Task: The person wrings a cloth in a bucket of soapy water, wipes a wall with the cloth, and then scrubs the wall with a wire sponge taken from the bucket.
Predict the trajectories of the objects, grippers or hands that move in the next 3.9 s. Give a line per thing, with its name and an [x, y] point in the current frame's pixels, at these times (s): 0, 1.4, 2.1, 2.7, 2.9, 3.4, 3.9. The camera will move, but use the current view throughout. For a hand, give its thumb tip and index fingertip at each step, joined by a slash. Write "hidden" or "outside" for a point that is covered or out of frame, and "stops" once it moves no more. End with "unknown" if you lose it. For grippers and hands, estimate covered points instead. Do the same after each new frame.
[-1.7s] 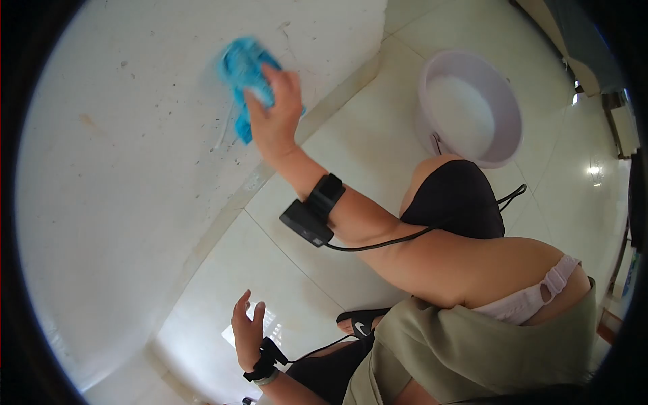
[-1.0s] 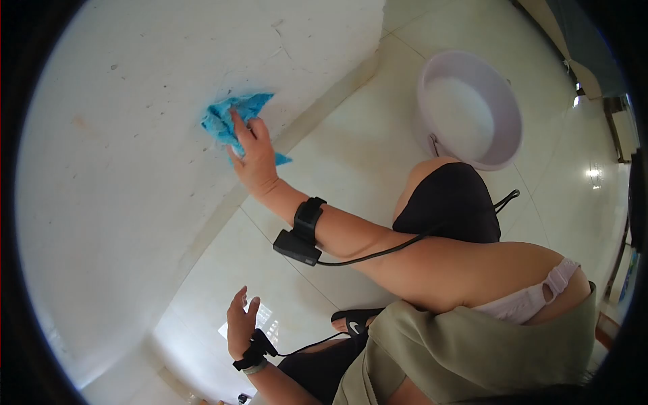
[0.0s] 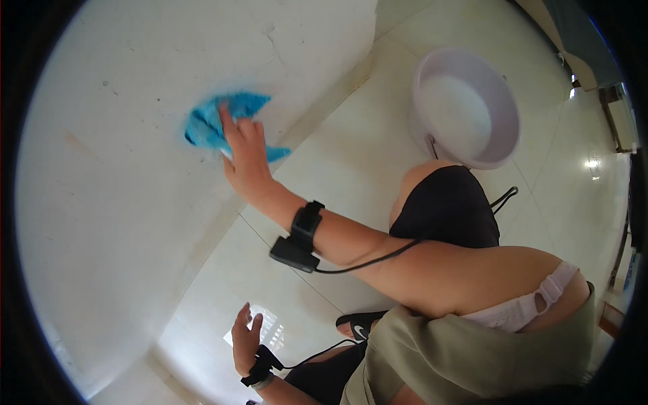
blue cloth: [218, 120] [207, 162] [149, 135] [149, 127] [161, 148] [187, 77] [162, 210]
right hand: [227, 148]/[226, 104] [227, 181]/[211, 144] [187, 161]/[155, 123] [187, 164]/[157, 121] [192, 165]/[163, 125] [198, 116]/[199, 57] [186, 199]/[157, 200]

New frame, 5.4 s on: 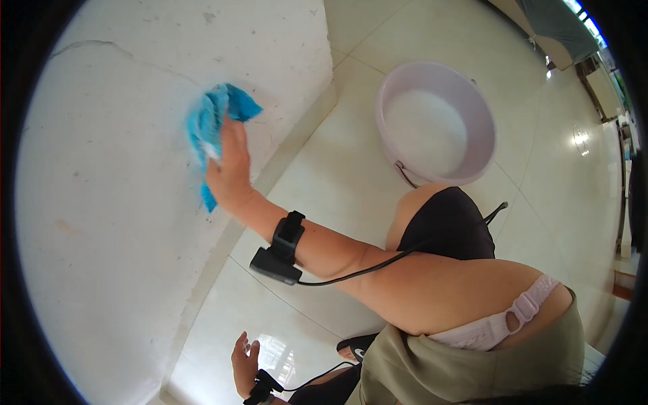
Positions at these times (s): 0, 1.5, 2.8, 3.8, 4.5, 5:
blue cloth: [215, 122] [271, 129] outside hidden outside [82, 206]
left hand: [256, 343]/[243, 334] [253, 357]/[240, 347] [259, 300]/[246, 294] [258, 285]/[242, 279] [258, 277]/[243, 270] [254, 273]/[237, 263]
right hand: [215, 160]/[226, 107] [293, 99]/[305, 96] [215, 39]/[220, 13] unknown

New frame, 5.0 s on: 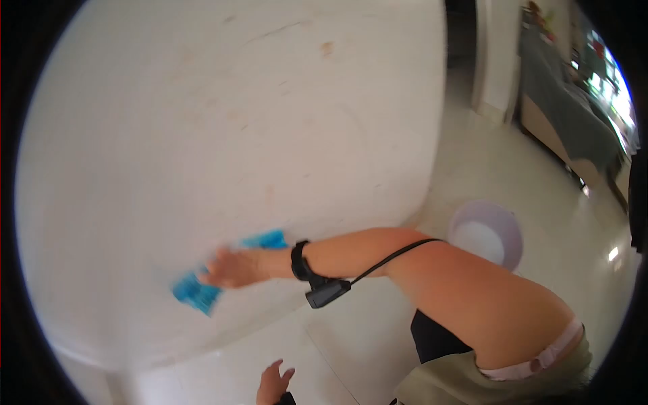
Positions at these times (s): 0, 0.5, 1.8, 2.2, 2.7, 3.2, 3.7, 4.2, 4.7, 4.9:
blue cloth: [198, 290] hidden [360, 159] [357, 152] [365, 163] [352, 149] [352, 137] [367, 135] [375, 151] [387, 145]

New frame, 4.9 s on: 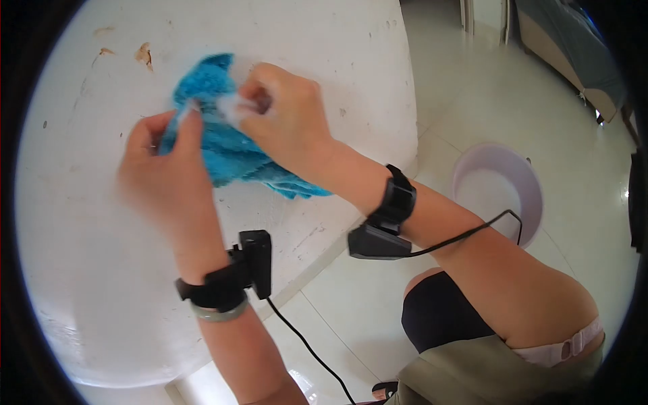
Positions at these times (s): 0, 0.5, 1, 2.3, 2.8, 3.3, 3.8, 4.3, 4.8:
blue cloth: [225, 132] [240, 140] [343, 209] [298, 177] [260, 155] [243, 150] [250, 154] [242, 145] [245, 152]
left hand: [202, 117]/[186, 124] [216, 125]/[198, 131] [325, 201]/[316, 200] [298, 217]/[260, 196] [310, 349]/[299, 338] [321, 347]/[307, 336] [322, 345]/[307, 335] [319, 352]/[303, 342] [321, 353]/[305, 342]
right hand: [242, 110]/[255, 107] [261, 119]/[275, 113] [346, 191]/[352, 188] [300, 139]/[308, 133] [245, 92]/[256, 88] [222, 63]/[235, 65] [229, 74]/[238, 77] [218, 54]/[226, 54] [221, 67]/[227, 67]

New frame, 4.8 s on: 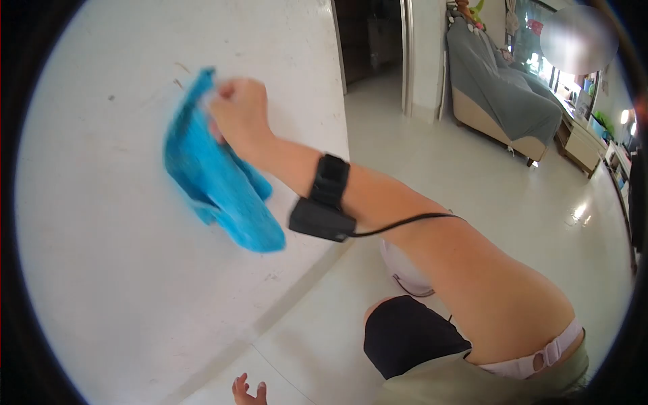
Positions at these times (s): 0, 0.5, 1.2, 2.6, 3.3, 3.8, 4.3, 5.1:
blue cloth: [215, 174] [221, 190] [200, 157] [220, 72] [162, 239] [369, 161] [434, 231] hidden
left hand: [262, 384]/[245, 375] [266, 381]/[249, 372] [269, 383]/[252, 373] [275, 398]/[256, 387] [282, 391]/[268, 382] [275, 400]/[261, 389] [292, 385]/[277, 371] unknown
right hand: [214, 106]/[217, 107] [215, 116]/[217, 118] [191, 86]/[194, 85] [232, 76]/[226, 51] [181, 275]/[152, 280] [360, 137]/[355, 123] [434, 207]/[428, 194] [372, 247]/[363, 237]

